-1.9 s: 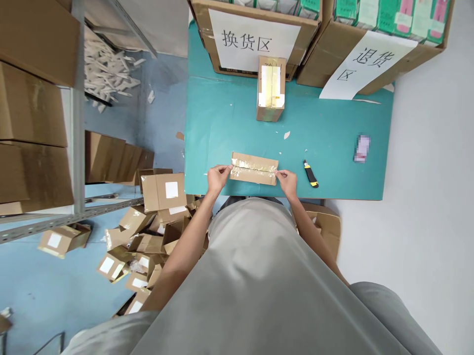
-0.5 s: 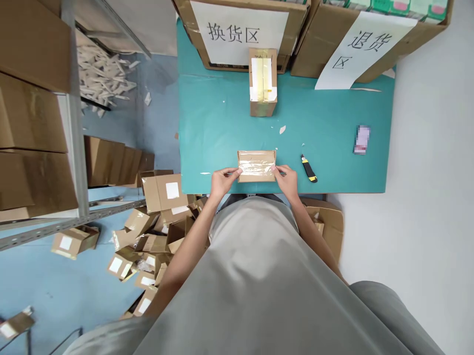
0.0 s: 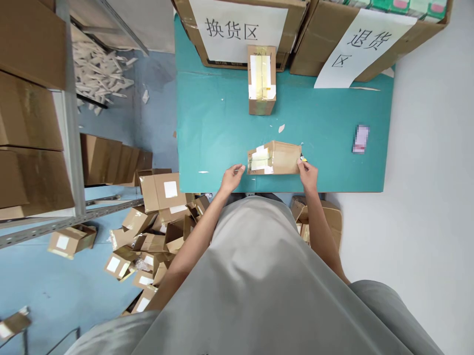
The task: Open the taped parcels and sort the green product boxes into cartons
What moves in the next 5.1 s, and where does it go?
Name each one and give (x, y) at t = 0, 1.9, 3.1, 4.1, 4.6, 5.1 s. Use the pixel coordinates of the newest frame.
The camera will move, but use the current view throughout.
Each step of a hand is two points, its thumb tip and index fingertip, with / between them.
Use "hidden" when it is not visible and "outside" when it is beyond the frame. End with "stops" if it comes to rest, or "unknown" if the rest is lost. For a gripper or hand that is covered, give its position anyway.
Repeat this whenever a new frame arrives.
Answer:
small taped cardboard parcel: hidden (268, 164) (226, 163) (248, 167) stops
cardboard parcel with yellow tape and white labels: (261, 80) (261, 80) (261, 80) (261, 80) (269, 84) (287, 80)
left hand: (247, 165)/(245, 166) (263, 183)/(263, 170) unknown

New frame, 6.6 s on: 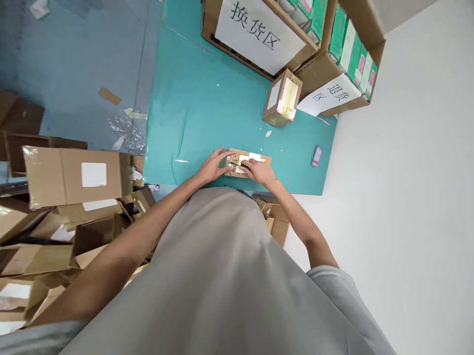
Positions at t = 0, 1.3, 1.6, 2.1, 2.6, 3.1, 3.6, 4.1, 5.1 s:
small taped cardboard parcel: (247, 165) (245, 164) (245, 164) (236, 163) (233, 160) (256, 164) stops
black and yellow utility knife: (247, 166) (255, 163) (281, 168) (284, 170) (268, 172) (283, 169) (264, 177) (256, 177) (278, 172)
left hand: (233, 167)/(233, 153) (236, 166)/(231, 151) (235, 164)/(229, 151) (224, 159)/(216, 147) (208, 157)/(203, 146) (240, 161)/(241, 151) (248, 154)/(248, 149) (251, 156)/(249, 151) (250, 183)/(247, 147)
right hand: (241, 167)/(242, 165) (246, 161)/(242, 161) (271, 167)/(267, 170) (276, 169)/(274, 171) (260, 165)/(259, 173) (273, 165)/(273, 169) (261, 179)/(261, 168) (254, 179)/(255, 168) (276, 171)/(278, 168)

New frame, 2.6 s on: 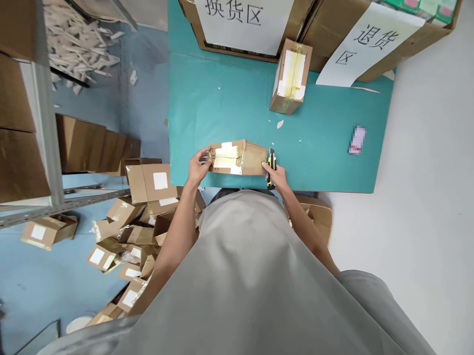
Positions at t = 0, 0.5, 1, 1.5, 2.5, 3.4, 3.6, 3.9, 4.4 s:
small taped cardboard parcel: (238, 158) (262, 160) (261, 157) (260, 158) (263, 158) (253, 162) (253, 161) (255, 161) (268, 155)
black and yellow utility knife: (271, 168) (290, 162) (262, 174) (252, 174) (283, 167) (284, 173) (282, 174) (286, 176) (273, 171)
left hand: (213, 158)/(211, 148) (243, 159)/(246, 148) (246, 150)/(247, 144) (249, 151)/(248, 147) (254, 181)/(250, 143) (266, 180)/(269, 159) (264, 179)/(267, 159) (265, 180)/(268, 155) (258, 180)/(249, 142)
right hand: (262, 160)/(266, 169) (277, 158)/(281, 163) (259, 176)/(263, 164) (250, 176)/(255, 165) (277, 165)/(285, 161) (280, 168)/(278, 165) (279, 170)/(278, 167) (283, 170)/(280, 166) (271, 173)/(269, 160)

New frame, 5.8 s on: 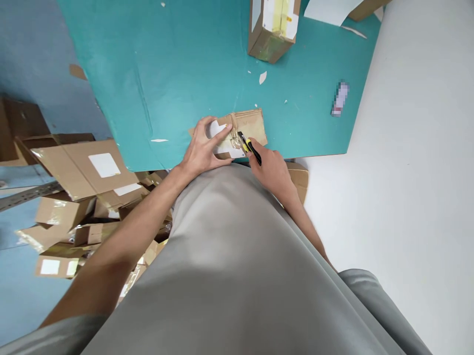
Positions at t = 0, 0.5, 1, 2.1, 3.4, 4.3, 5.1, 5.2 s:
small taped cardboard parcel: (233, 134) (238, 135) (237, 135) (207, 139) (209, 138) stops
black and yellow utility knife: (251, 149) (253, 156) (244, 155) (228, 152) (188, 165) (240, 151) (239, 163) (239, 167)
left hand: (238, 164)/(231, 127) (237, 166)/(231, 125) (230, 130)/(225, 120) (191, 127)/(186, 121) (188, 121)/(183, 118) (230, 151)/(237, 138) (229, 165)/(237, 140) (228, 163)/(237, 139)
right hand: (249, 152)/(247, 136) (253, 159)/(249, 145) (245, 158)/(240, 148) (220, 138)/(216, 132) (189, 176)/(194, 159) (235, 154)/(240, 133) (238, 166)/(242, 158) (235, 174)/(244, 162)

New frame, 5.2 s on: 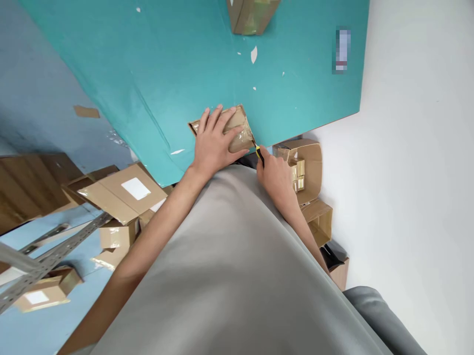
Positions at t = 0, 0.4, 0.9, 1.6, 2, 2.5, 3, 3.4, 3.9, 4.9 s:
small taped cardboard parcel: (224, 131) (222, 131) (226, 134) (197, 138) (254, 110) (257, 111) (257, 110) (255, 112) (251, 115) (247, 111)
black and yellow utility knife: (259, 154) (254, 134) (260, 156) (246, 127) (289, 106) (252, 116) (246, 116) (306, 102) (320, 103) (278, 99)
left hand: (248, 153)/(250, 127) (247, 151)/(249, 126) (248, 155)/(248, 131) (201, 157)/(179, 136) (234, 120)/(227, 112) (236, 126)/(233, 110) (236, 125)/(232, 109) (233, 125)/(230, 110) (227, 126)/(220, 112) (227, 129)/(224, 115)
right hand: (258, 161)/(262, 148) (255, 137)/(256, 120) (261, 161)/(263, 148) (232, 117)/(236, 127) (281, 97)/(280, 109) (258, 116)/(247, 116) (255, 114)/(247, 117) (290, 109)/(286, 110) (305, 105)/(301, 109) (269, 108)/(276, 114)

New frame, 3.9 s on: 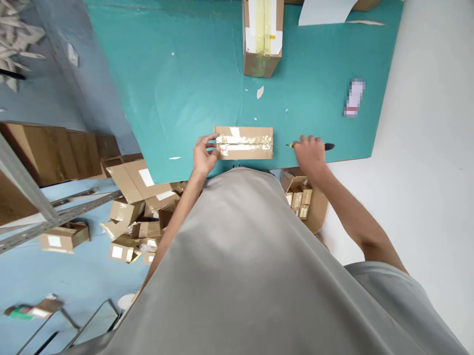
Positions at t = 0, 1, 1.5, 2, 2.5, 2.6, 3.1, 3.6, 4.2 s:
small taped cardboard parcel: (244, 143) (238, 140) (236, 141) (235, 142) (234, 142) (233, 142) (235, 145) stops
black and yellow utility knife: (310, 146) (261, 137) (269, 142) (230, 158) (222, 156) (220, 154) (224, 167) (218, 167) (259, 152)
left hand: (217, 148)/(216, 135) (221, 150)/(222, 137) (213, 118)/(212, 108) (221, 131)/(220, 128) (220, 131)/(220, 128) (220, 131)/(220, 128) (219, 133)/(222, 131) (217, 129)/(219, 127) (219, 147)/(223, 123)
right hand: (293, 145)/(292, 147) (252, 143)/(259, 149) (258, 143)/(261, 143) (226, 161)/(232, 150) (218, 160)/(227, 150) (217, 160)/(227, 150) (224, 176)/(231, 165) (222, 177)/(222, 162) (256, 154)/(259, 141)

